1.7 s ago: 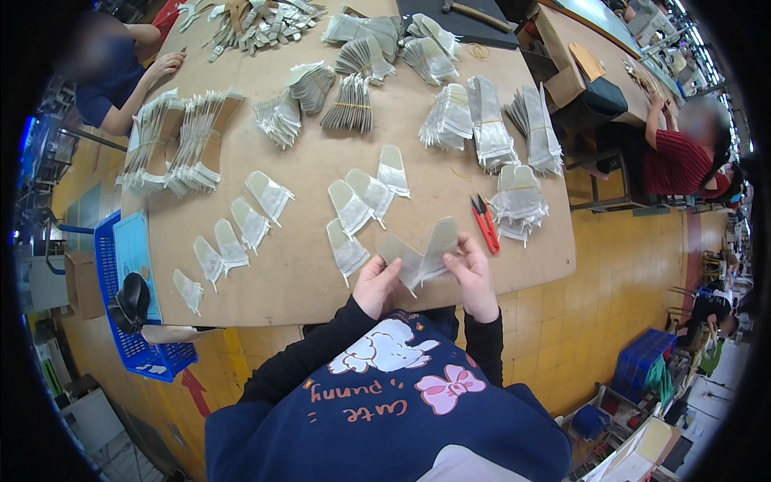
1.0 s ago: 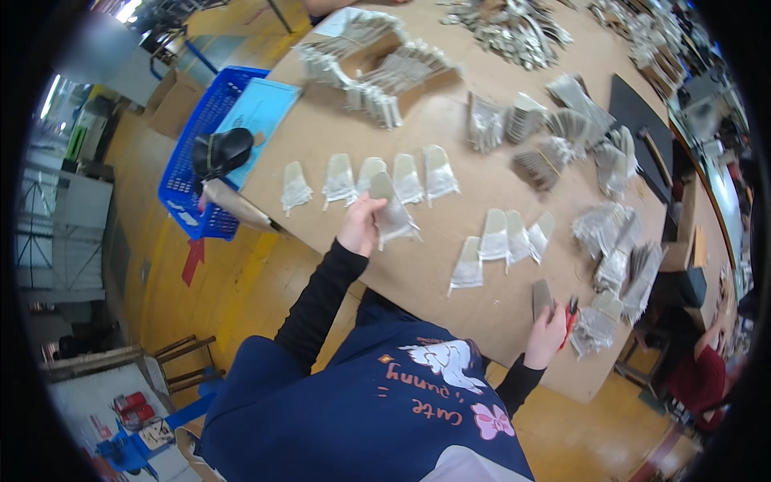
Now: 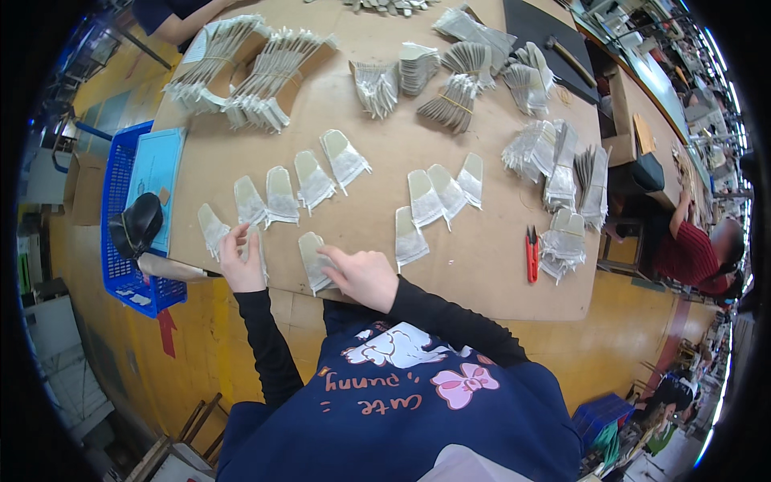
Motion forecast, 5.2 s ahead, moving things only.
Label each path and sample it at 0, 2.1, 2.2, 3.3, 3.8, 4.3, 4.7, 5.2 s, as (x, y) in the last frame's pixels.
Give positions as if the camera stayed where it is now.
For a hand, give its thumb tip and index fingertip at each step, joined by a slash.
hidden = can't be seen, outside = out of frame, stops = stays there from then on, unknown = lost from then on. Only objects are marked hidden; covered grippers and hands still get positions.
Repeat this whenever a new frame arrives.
small pale green and silver fabric piece: (410, 237) (404, 251) (406, 251) (421, 249) (390, 240) (371, 227) stops
small pale green and silver fabric piece: (425, 199) (425, 199) (425, 199) (425, 199) (425, 199) (425, 199) (425, 199) (436, 182)
small pale green and silver fabric piece: (447, 192) (513, 204) (511, 206) hidden hidden hidden hidden hidden
small pale green and silver fabric piece: (470, 180) (540, 189) (541, 192) hidden hidden hidden hidden hidden
left hand: (255, 237)/(247, 227) (402, 255)/(394, 215) (404, 256)/(397, 213) (418, 249)/(417, 214) (383, 232)/(386, 209) (364, 218)/(360, 197) (403, 240)/(405, 226) (443, 264)/(449, 251)
right hand: (336, 264)/(332, 245) (544, 192)/(540, 177) (546, 196)/(542, 180) (433, 259)/(441, 244) (467, 247)/(468, 230) (447, 261)/(453, 242) (425, 283)/(427, 259) (446, 195)/(449, 172)

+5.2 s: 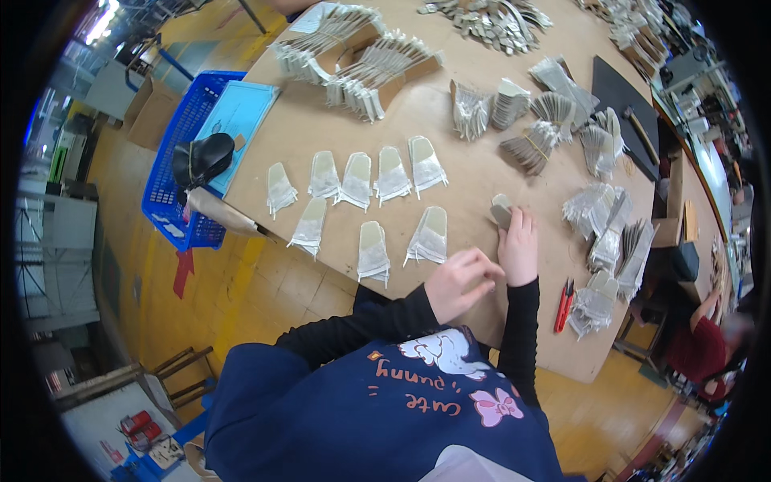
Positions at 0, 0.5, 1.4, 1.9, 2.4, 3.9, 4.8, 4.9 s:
small pale green and silver fabric piece: (501, 212) (499, 230) (495, 261) (494, 262) (501, 265) (477, 265) (465, 238) (471, 253)
left hand: (489, 286)/(498, 275) (488, 282)/(514, 258) (313, 185)/(299, 171) (364, 164)/(355, 173) (436, 150)/(420, 141) (436, 272)/(448, 247) (444, 218)/(472, 213) (456, 234)/(475, 224)
right hand: (504, 228)/(513, 208) (501, 289)/(503, 268) (497, 270)/(503, 256) (497, 270)/(503, 258) (497, 266)/(506, 259) (477, 281)/(479, 259) (568, 249)/(565, 246) (548, 248)/(547, 242)

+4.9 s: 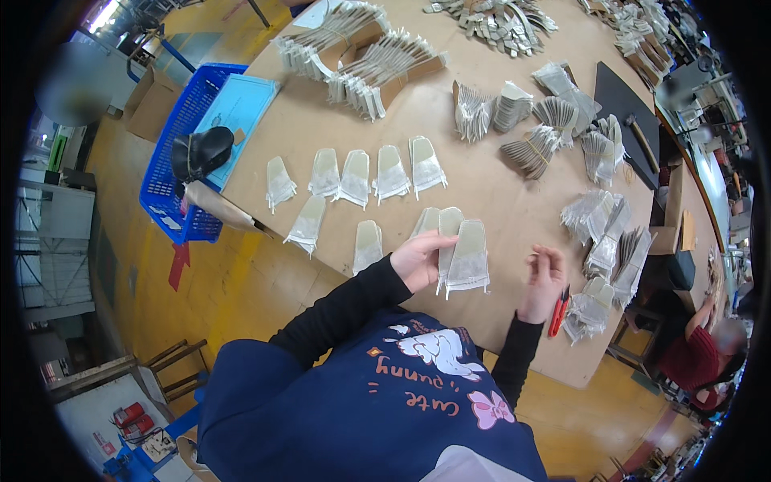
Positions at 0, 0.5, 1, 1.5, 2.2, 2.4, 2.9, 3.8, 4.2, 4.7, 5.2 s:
small pale green and silver fabric piece: (469, 255) (492, 259) (489, 258) (503, 242) (500, 239) (496, 238) (492, 235) (517, 235) (508, 233) (491, 233) (477, 191)
small pale green and silver fabric piece: hidden hidden hidden hidden hidden hidden hidden (520, 243) (522, 246) (500, 248) (505, 243)
banded bundle of black leather pieces: (202, 153) (202, 153) (202, 153) (210, 147) (207, 134) (208, 130) (216, 125) stops
left hand: (454, 236)/(474, 227) (458, 241)/(470, 228) (365, 187)/(346, 155) (210, 166)/(199, 141) (239, 133)/(239, 107) (230, 115)/(226, 103) (216, 105)/(215, 96) (503, 241)/(506, 197) (488, 230)/(492, 209) (483, 237)/(489, 216) (473, 196)/(472, 163)
right hand: (545, 252)/(544, 247) (507, 253)/(500, 252) (507, 246)/(500, 249) (520, 236)/(514, 237) (517, 233)/(511, 240) (509, 236)/(510, 248) (501, 231)/(501, 235) (528, 239)/(520, 239) (536, 242)/(526, 242) (513, 240)/(505, 240) (520, 241)/(513, 236)

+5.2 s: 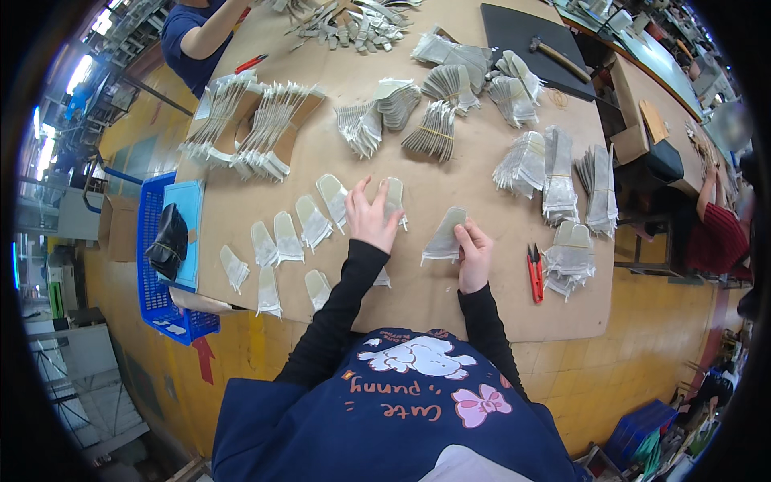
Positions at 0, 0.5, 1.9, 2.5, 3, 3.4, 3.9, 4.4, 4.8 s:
small pale green and silver fabric piece: (445, 236) (421, 245) (332, 215) hidden hidden hidden hidden hidden (203, 271)
bundle of long silver fabric pieces: (558, 175) (558, 175) (558, 175) (558, 175) (558, 175) (558, 175) (578, 153) (419, 214) (381, 217)
yellow rubber band: hidden hidden hidden hidden (556, 165) (556, 165) (571, 164) (513, 223) (439, 287)
left hand: (396, 206)/(377, 177) (410, 251)/(411, 241) (334, 225)/(331, 214) (201, 265)/(188, 254) (191, 223)/(184, 211) (243, 208)/(241, 194) (398, 253)/(400, 231) (418, 232)/(428, 210) (373, 232)/(394, 213)
right hand: (459, 227)/(451, 226) (454, 241)/(468, 215) (449, 237)/(452, 220) (471, 224)/(469, 215) (585, 276)/(594, 261) (625, 226)/(624, 202) (556, 166)/(593, 158) (444, 258)/(442, 237) (469, 299)/(463, 295)

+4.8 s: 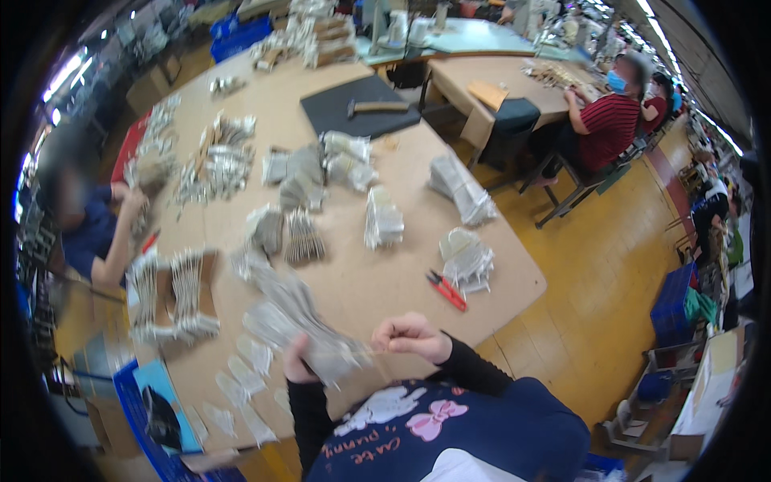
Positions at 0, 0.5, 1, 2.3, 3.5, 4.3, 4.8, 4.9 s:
banded bundle of black leather pieces: (161, 417) (161, 417) (161, 417) (161, 417) (161, 413) (357, 289) (531, 159) (530, 155)
bundle of long silver fabric pieces: (301, 323) (242, 338) (322, 325) (366, 332) (375, 322) (384, 329) stops
yellow rubber band: (367, 352) (425, 290) (423, 228) stops
left hand: (300, 337)/(312, 315) (222, 348)/(234, 320) (326, 332)/(331, 315) (354, 336)/(340, 315) (158, 406)/(149, 408) (322, 283)/(293, 258) (358, 239)/(353, 236) (344, 248)/(337, 248)
right hand: (388, 348)/(383, 347) (429, 282)/(430, 277) (351, 356)/(343, 308) (361, 358)/(353, 327) (362, 316)/(358, 292) (432, 297)/(394, 246) (559, 182)/(553, 175) (553, 169)/(548, 167)

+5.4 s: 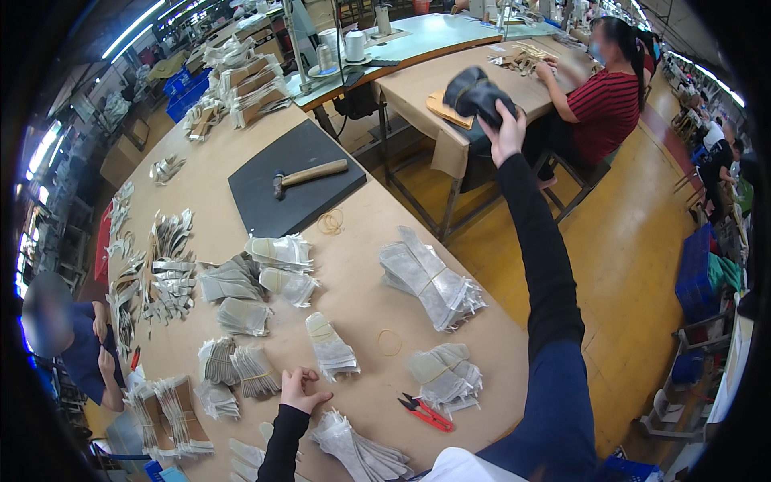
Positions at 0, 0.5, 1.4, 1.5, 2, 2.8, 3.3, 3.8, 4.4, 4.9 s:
banded bundle of black leather pieces: (478, 99) (455, 108) stops
bundle of long silver fabric pieces: (358, 448) (358, 448) (349, 442) (351, 442) (328, 458) (329, 473) (319, 460) (310, 462) (311, 461) (308, 468)
banded bundle of short pale green and silver pieces: (446, 377) (446, 377) (446, 377) (446, 377) (446, 377) (451, 372) (465, 387) stops
long silver fabric piece: hidden hidden hidden hidden hidden hidden hidden (335, 467) (358, 427) (358, 427)
long silver fabric piece: hidden hidden hidden hidden hidden hidden hidden hidden (346, 473) (346, 452)
left hand: (332, 397)/(313, 381) (336, 393)/(318, 377) (356, 455)/(347, 435) (350, 452)/(344, 433) (324, 470)/(329, 439) (298, 478)/(331, 447) (309, 466)/(337, 440) (335, 477)/(331, 452) (340, 476)/(336, 450) (332, 479)/(319, 457)
right hand: (501, 102)/(508, 101) (493, 160)/(490, 155) (366, 457)/(370, 429) (364, 457)/(368, 427) (344, 476)/(340, 449) (448, 371)/(455, 331) (424, 417)/(413, 402) (344, 464)/(345, 453) (353, 471)/(352, 458) (353, 456)/(345, 436)

